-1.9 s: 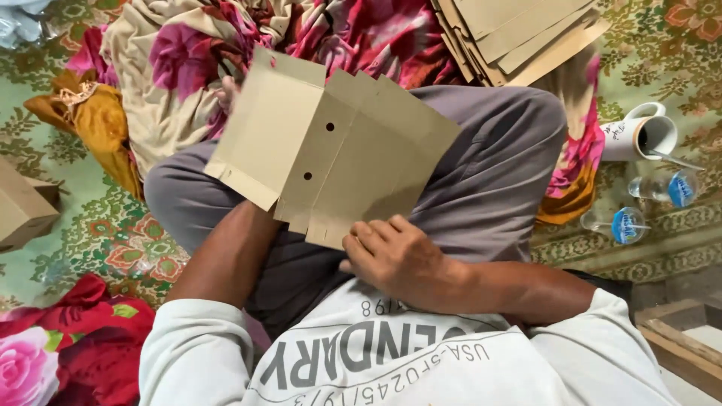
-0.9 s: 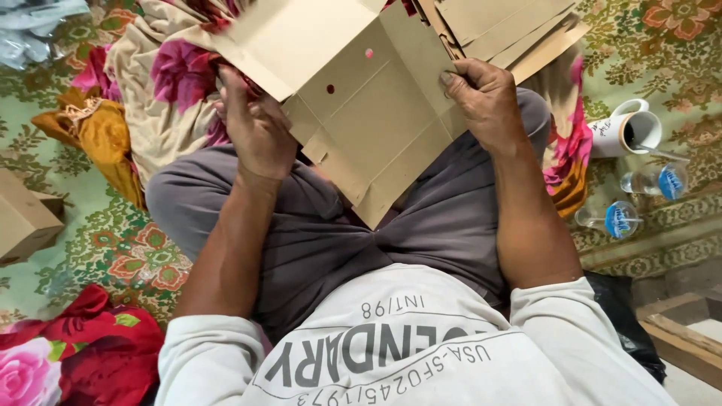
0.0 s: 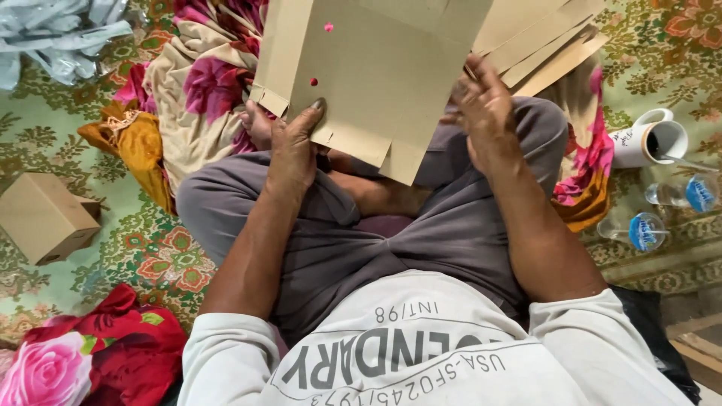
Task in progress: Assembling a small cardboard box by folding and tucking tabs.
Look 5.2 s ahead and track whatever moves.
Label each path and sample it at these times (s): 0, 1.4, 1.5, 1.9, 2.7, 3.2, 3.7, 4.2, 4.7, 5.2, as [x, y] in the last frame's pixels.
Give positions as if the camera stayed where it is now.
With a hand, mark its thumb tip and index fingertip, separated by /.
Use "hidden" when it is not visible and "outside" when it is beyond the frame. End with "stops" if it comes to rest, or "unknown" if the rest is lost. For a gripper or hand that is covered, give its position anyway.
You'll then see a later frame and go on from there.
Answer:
brown cardboard box blank with punched holes: [361, 73] [380, 116] [374, 117] [382, 113] [372, 111] [376, 108] [346, 89] [349, 90] [343, 92] [356, 120]
left hand: [323, 103]/[313, 90] [349, 122]/[342, 125] [349, 122]/[335, 131] [354, 144]/[354, 141] [374, 133]/[376, 128] [362, 120]/[356, 154] [329, 99]/[331, 109] [364, 108]/[363, 113] [330, 98]/[337, 125] [389, 169]/[381, 170]
right hand: [458, 83]/[478, 56] [454, 91]/[455, 86] [439, 103]/[442, 97] [454, 99]/[455, 93] [447, 95]/[448, 96] [454, 96]/[466, 67] [391, 159]/[394, 143] [386, 144]/[389, 140] [405, 128]/[404, 126] [425, 130]/[425, 126]

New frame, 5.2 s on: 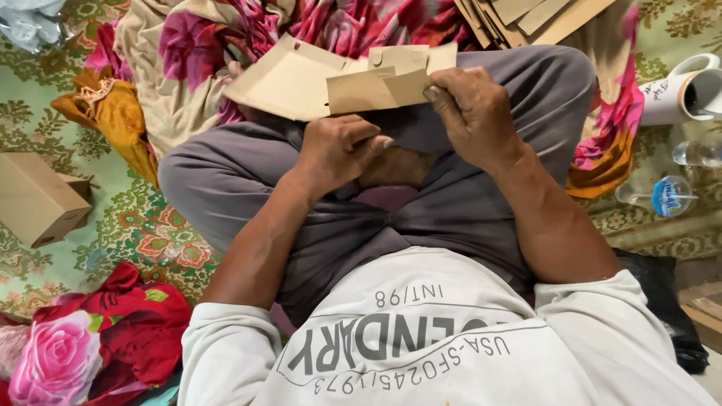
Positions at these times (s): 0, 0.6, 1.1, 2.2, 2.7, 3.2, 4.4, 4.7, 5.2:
brown cardboard box blank with punched holes: [350, 81] [344, 79] [352, 75] [340, 75] [327, 76] [339, 53] [356, 71] stops
left hand: [389, 137]/[380, 138] [367, 114]/[362, 104] [366, 105]/[365, 102] [381, 125]/[380, 122] [380, 121]/[375, 125] [366, 75]/[364, 73] [382, 91]/[392, 95] [395, 109]/[398, 91] [344, 74]/[339, 57]
right hand: [429, 90]/[430, 85] [418, 98]/[417, 96] [438, 74]/[435, 76] [406, 118]/[400, 114] [401, 113]/[391, 105] [412, 85]/[410, 74] [393, 95]/[400, 88] [398, 97]/[411, 89] [402, 93]/[403, 81]

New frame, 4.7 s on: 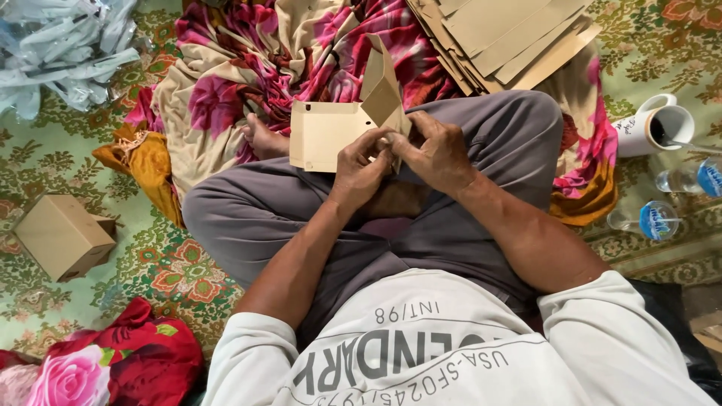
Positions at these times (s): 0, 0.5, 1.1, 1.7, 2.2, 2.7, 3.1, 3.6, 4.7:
left hand: [391, 147]/[393, 132] [346, 118]/[341, 106] [376, 135]/[376, 128] [355, 122]/[348, 107] [379, 139]/[378, 128] [375, 141]/[377, 139] [379, 133]/[389, 138] [362, 125]/[360, 119] [378, 139]/[374, 126]
right hand: [393, 136]/[404, 129] [396, 132]/[396, 122] [403, 124]/[398, 119] [406, 129]/[398, 122] [406, 128]/[401, 123] [401, 130]/[399, 123] [400, 131]/[399, 125] [394, 143]/[386, 135] [400, 131]/[396, 130]

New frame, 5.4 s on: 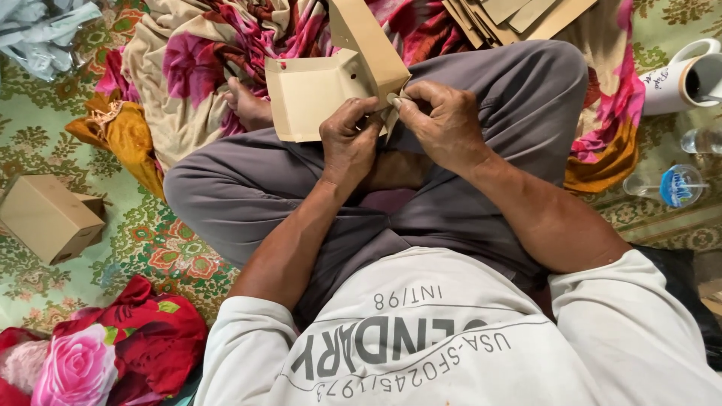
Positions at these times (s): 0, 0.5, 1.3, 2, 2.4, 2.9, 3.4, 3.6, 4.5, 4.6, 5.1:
brown cardboard box blank with punched holes: [350, 77] [348, 78] [359, 80] [385, 105] [385, 106] [377, 100] [381, 76] [380, 93] [364, 97] stops
left hand: [384, 114]/[383, 104] [383, 112]/[384, 108] [392, 119]/[394, 118] [430, 154]/[432, 147] [421, 154]/[428, 127] [411, 133]/[412, 127] [395, 98]/[394, 115] [389, 109]/[387, 116] [389, 115]/[385, 103] [391, 116]/[388, 111] [395, 121]/[393, 124]
right hand: [400, 97]/[400, 101] [400, 98]/[402, 100] [411, 107]/[418, 114] [455, 152]/[458, 154] [447, 159]/[450, 158] [442, 140]/[443, 143] [449, 83]/[444, 84] [436, 102]/[432, 99] [420, 107]/[415, 101] [421, 106]/[417, 103] [415, 106]/[410, 104]

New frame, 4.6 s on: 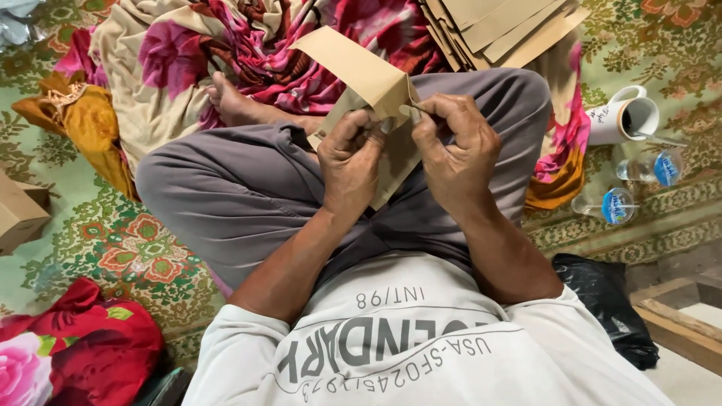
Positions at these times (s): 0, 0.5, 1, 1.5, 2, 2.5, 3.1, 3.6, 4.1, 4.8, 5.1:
brown cardboard box blank with punched holes: [367, 101] [364, 103] [361, 106] [359, 108] [354, 110] [356, 107] [352, 105] [357, 103] stops
left hand: [385, 122]/[382, 117] [390, 126]/[387, 129] [390, 128]/[389, 130] [391, 130]/[384, 146] [386, 125]/[394, 136] [367, 111]/[367, 132] [370, 109]/[372, 117] [373, 110]/[379, 125] [375, 112]/[383, 130] [379, 114]/[383, 129] [387, 120]/[381, 126]
right hand: [420, 113]/[416, 109] [414, 112]/[409, 110] [408, 111]/[405, 110] [403, 112]/[404, 109] [399, 111]/[399, 105] [393, 117]/[393, 113] [405, 109]/[403, 106] [402, 109]/[401, 102] [411, 110]/[406, 108] stops

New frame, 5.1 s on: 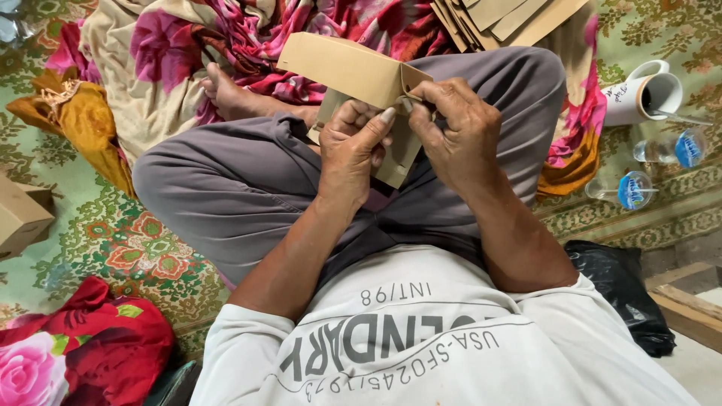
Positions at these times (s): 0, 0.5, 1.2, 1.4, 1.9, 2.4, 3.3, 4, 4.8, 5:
left hand: [389, 110]/[383, 116] [394, 115]/[387, 117] [387, 110]/[379, 115] [387, 112]/[382, 114] [388, 114]/[382, 116] [386, 117]/[386, 116] [381, 117]/[379, 112] [382, 124]/[390, 124] [382, 131]/[400, 119] [392, 117]/[400, 109]

